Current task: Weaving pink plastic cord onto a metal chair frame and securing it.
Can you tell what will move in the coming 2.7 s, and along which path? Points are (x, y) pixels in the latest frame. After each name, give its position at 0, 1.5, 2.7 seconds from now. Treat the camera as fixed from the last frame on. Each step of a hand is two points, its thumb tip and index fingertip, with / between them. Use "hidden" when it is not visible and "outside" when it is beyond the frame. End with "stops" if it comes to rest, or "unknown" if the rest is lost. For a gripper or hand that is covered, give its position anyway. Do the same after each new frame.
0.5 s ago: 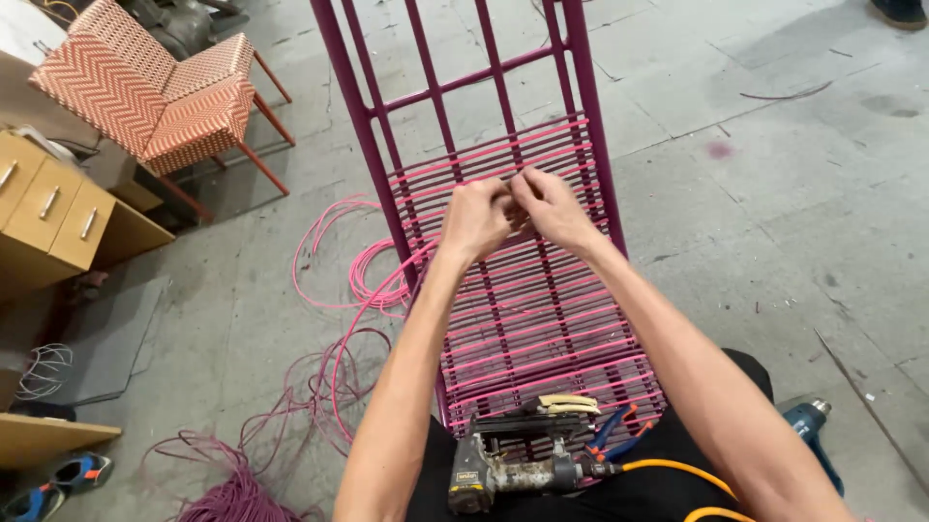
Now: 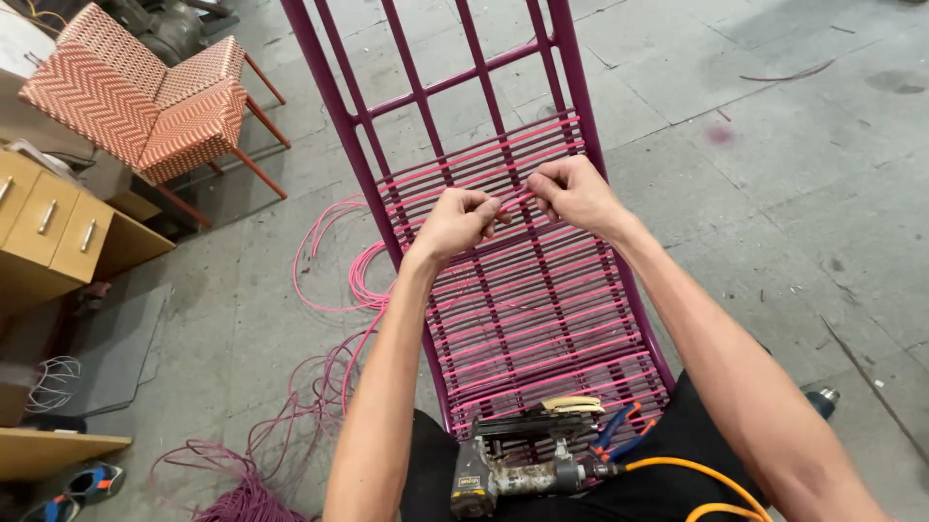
pink plastic cord: (511, 202) (550, 113) (543, 145)
left hand: (499, 203)/(506, 220) (519, 139)/(542, 110) (525, 154)/(532, 153)
right hand: (527, 180)/(535, 203) (576, 107)/(569, 97) (583, 162)/(568, 153)

